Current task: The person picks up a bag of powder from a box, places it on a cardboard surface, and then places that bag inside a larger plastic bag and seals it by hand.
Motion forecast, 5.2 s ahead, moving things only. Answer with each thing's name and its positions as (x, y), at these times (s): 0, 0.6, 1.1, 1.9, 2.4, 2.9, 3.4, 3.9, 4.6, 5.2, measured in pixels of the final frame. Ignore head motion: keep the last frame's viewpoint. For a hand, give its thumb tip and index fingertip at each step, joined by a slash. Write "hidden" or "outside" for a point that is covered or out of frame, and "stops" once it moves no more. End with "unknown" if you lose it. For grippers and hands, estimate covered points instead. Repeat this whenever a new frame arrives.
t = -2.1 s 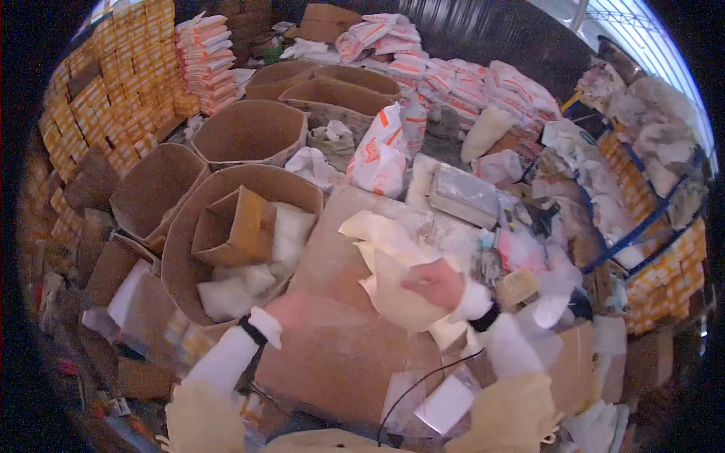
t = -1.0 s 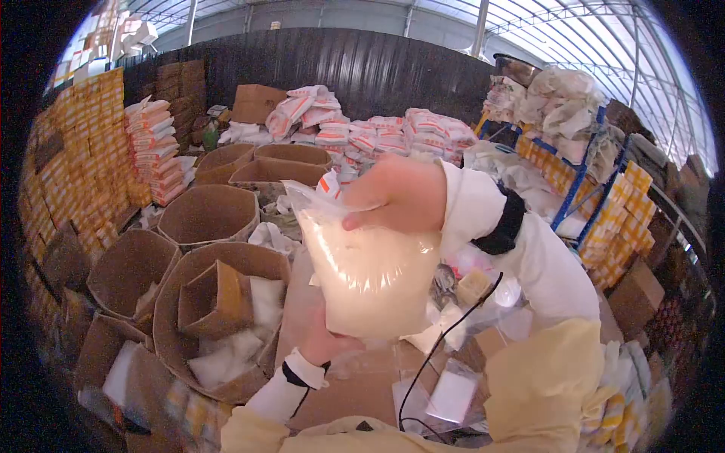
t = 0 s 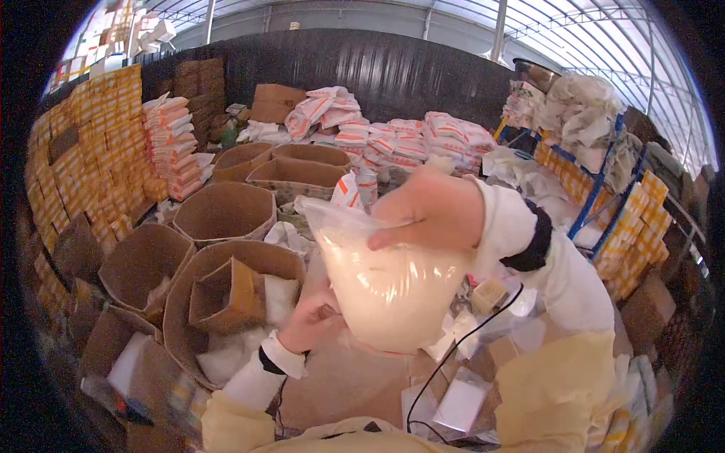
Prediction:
clear bag of cream powder: (387, 283) (339, 271) (331, 253) (340, 252) (344, 255) (344, 355) (351, 394) (353, 379) (354, 394) (360, 385)
clear zip bag with red seal: (353, 368) (374, 364) (384, 360) (384, 364) (379, 356) (349, 362) (351, 397) (353, 383) (354, 395) (360, 386)
left hand: (349, 319)/(347, 295) (365, 324)/(355, 286) (355, 312)/(355, 290) (322, 292)/(330, 259) (323, 269)/(336, 240) (352, 359)/(355, 348) (341, 393)/(340, 388) (331, 379)/(332, 372) (338, 390)/(338, 388) (347, 380)/(348, 378)
right hand: (377, 247)/(400, 231) (365, 225)/(386, 204) (420, 343)/(408, 322) (456, 309)/(450, 303) (448, 293)/(431, 293) (381, 354)/(369, 348) (369, 395)/(368, 393) (376, 382)/(376, 381) (369, 391)/(371, 388) (370, 374)/(373, 376)

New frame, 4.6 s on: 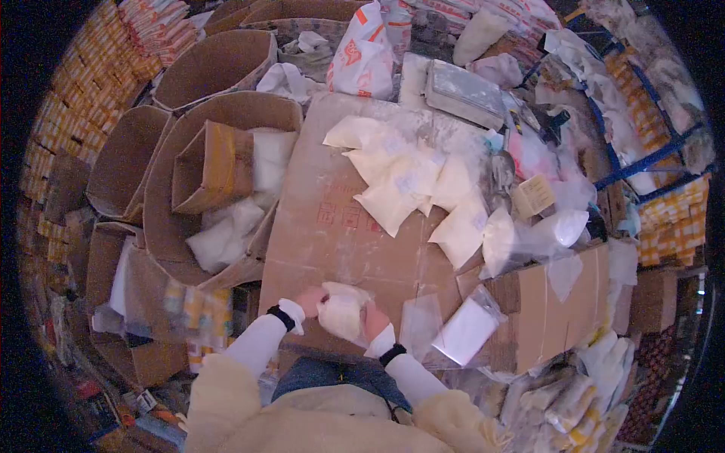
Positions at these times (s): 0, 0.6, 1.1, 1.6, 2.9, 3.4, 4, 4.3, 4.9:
clear bag of cream powder: (343, 311) (352, 302) (354, 296) (349, 284) (357, 324) (360, 320) (357, 333) stops
clear zip bag with red seal: (343, 314) (352, 303) (354, 297) (349, 288) (357, 325) (357, 321) (357, 335) stops
left hand: (324, 304)/(325, 300) (337, 292)/(339, 288) (348, 284)/(353, 277) (359, 309)/(362, 280) (322, 318)/(319, 317) (328, 328)/(333, 320) (322, 348)/(328, 345) (318, 348)/(324, 344) (318, 340)/(321, 333)
right hand: (363, 311)/(365, 306) (367, 289)/(371, 290) (367, 282)/(372, 287) (366, 275)/(369, 276) (394, 329)/(396, 328) (344, 343)/(337, 322) (378, 348)/(376, 340) (395, 349)/(393, 341) (337, 353)/(332, 344)

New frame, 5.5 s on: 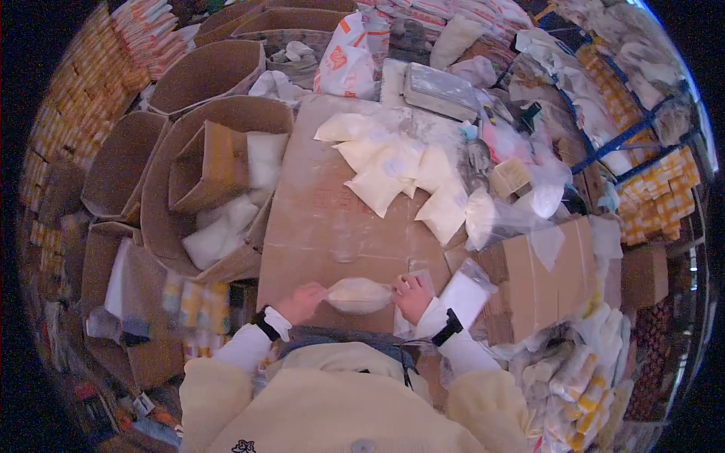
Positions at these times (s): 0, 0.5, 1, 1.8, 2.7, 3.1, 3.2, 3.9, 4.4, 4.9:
left hand: (316, 303)/(324, 296) (319, 289)/(319, 285) (323, 294)/(325, 292) (333, 300)/(339, 298) (358, 303)/(362, 299) (369, 302)/(371, 297) (371, 302)/(372, 297) (371, 305)/(376, 297) (329, 302)/(334, 294) (339, 311)/(342, 281)
right hand: (398, 301)/(399, 296) (397, 305)/(396, 300) (396, 305)/(397, 299) (393, 307)/(397, 301) (389, 306)/(394, 302) (389, 306)/(392, 301) (390, 305)/(391, 300) (392, 304)/(390, 298) (385, 305)/(384, 298) (406, 298)/(407, 285)

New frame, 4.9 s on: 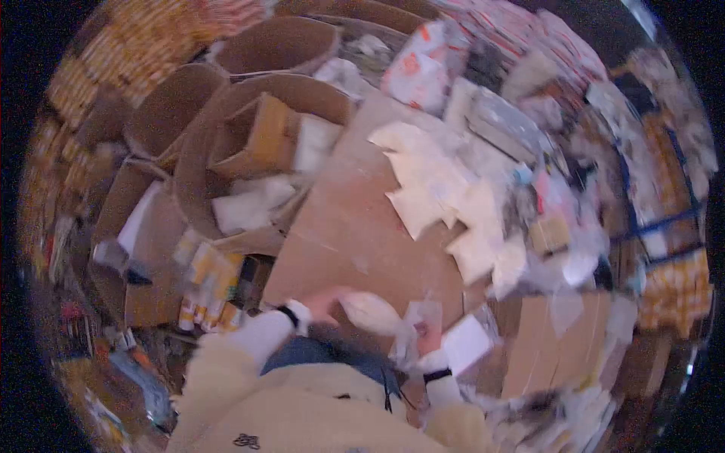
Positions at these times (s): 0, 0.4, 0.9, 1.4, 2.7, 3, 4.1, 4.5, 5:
clear bag of cream powder: (370, 314) (360, 290) (252, 263) (175, 206) hidden hidden hidden hidden hidden
clear zip bag with red seal: (373, 315) (361, 287) (252, 259) (175, 204) hidden hidden hidden hidden hidden
clear zip bag with red seal: hidden hidden hidden hidden hidden hidden (550, 294) (471, 297) (428, 288)
left hand: (342, 323)/(354, 295) (353, 295)/(353, 280) (246, 256)/(261, 260) (168, 201)/(171, 199) (181, 207)/(183, 209) (217, 200)/(220, 198) (334, 301)/(332, 295) (456, 298)/(462, 301) (428, 320)/(431, 304)
right hand: (412, 328)/(417, 316) (369, 291)/(373, 282) (256, 257)/(257, 236) (176, 202)/(182, 194) (249, 174)/(257, 169) (338, 230)/(355, 225) (551, 301)/(549, 304) (482, 311)/(476, 310) (434, 307)/(433, 305)

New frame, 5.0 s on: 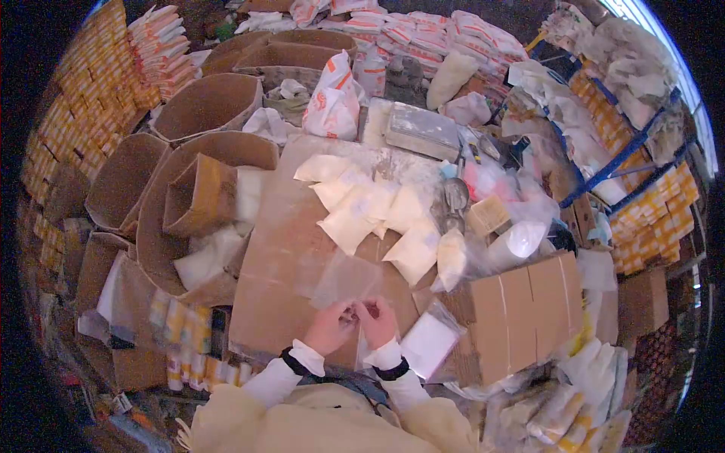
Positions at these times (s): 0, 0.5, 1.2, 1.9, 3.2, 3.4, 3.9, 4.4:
clear zip bag with red seal: (349, 290) (345, 314) (348, 312) (338, 295) (297, 257) (297, 244) (307, 281) (286, 332)
labelled clear bag of cream powder: (357, 219) (357, 219) (357, 219) (357, 219) (357, 219) (355, 220) (323, 215) (265, 213)
left hand: (354, 318)/(354, 303) (335, 317)/(335, 309) (328, 309)/(328, 307) (316, 285)/(322, 278) (291, 260)/(298, 243) (292, 245)/(304, 235) (298, 281)/(313, 252) (293, 321)/(279, 247)
right hand: (360, 307)/(361, 305) (340, 309)/(338, 309) (343, 312)/(343, 314) (363, 316)/(365, 302) (349, 211)/(357, 217) (357, 211)/(365, 217) (337, 232)/(336, 220) (270, 239)/(275, 225)

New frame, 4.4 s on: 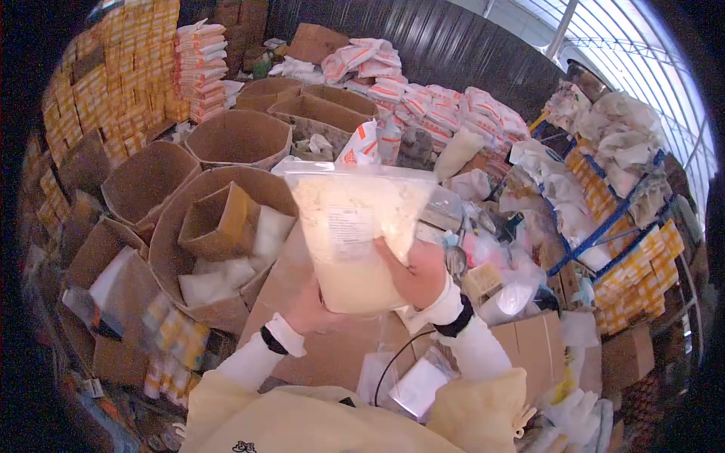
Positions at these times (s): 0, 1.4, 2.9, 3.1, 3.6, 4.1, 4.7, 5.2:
clear zip bag with red seal: (346, 328) (339, 309) (345, 346) (347, 345) (365, 330) (353, 343) (336, 361) (336, 358)
labelled clear bag of cream powder: (357, 236) (323, 201) (357, 355) (361, 353) (361, 355) (341, 366) (330, 370) (332, 373)
left hand: (357, 318)/(349, 265) (327, 259)/(326, 225) (325, 344)/(334, 332) (331, 343)/(336, 332) (341, 339)/(344, 332) (329, 349)/(328, 346) (326, 355)/(326, 358) (324, 355)/(318, 356)
right hand: (378, 247)/(379, 240) (412, 285)/(407, 276) (349, 356)/(352, 351) (354, 353)/(357, 347) (374, 347)/(381, 333) (357, 365)/(360, 361) (342, 366)/(347, 358) (346, 369)/(352, 364)

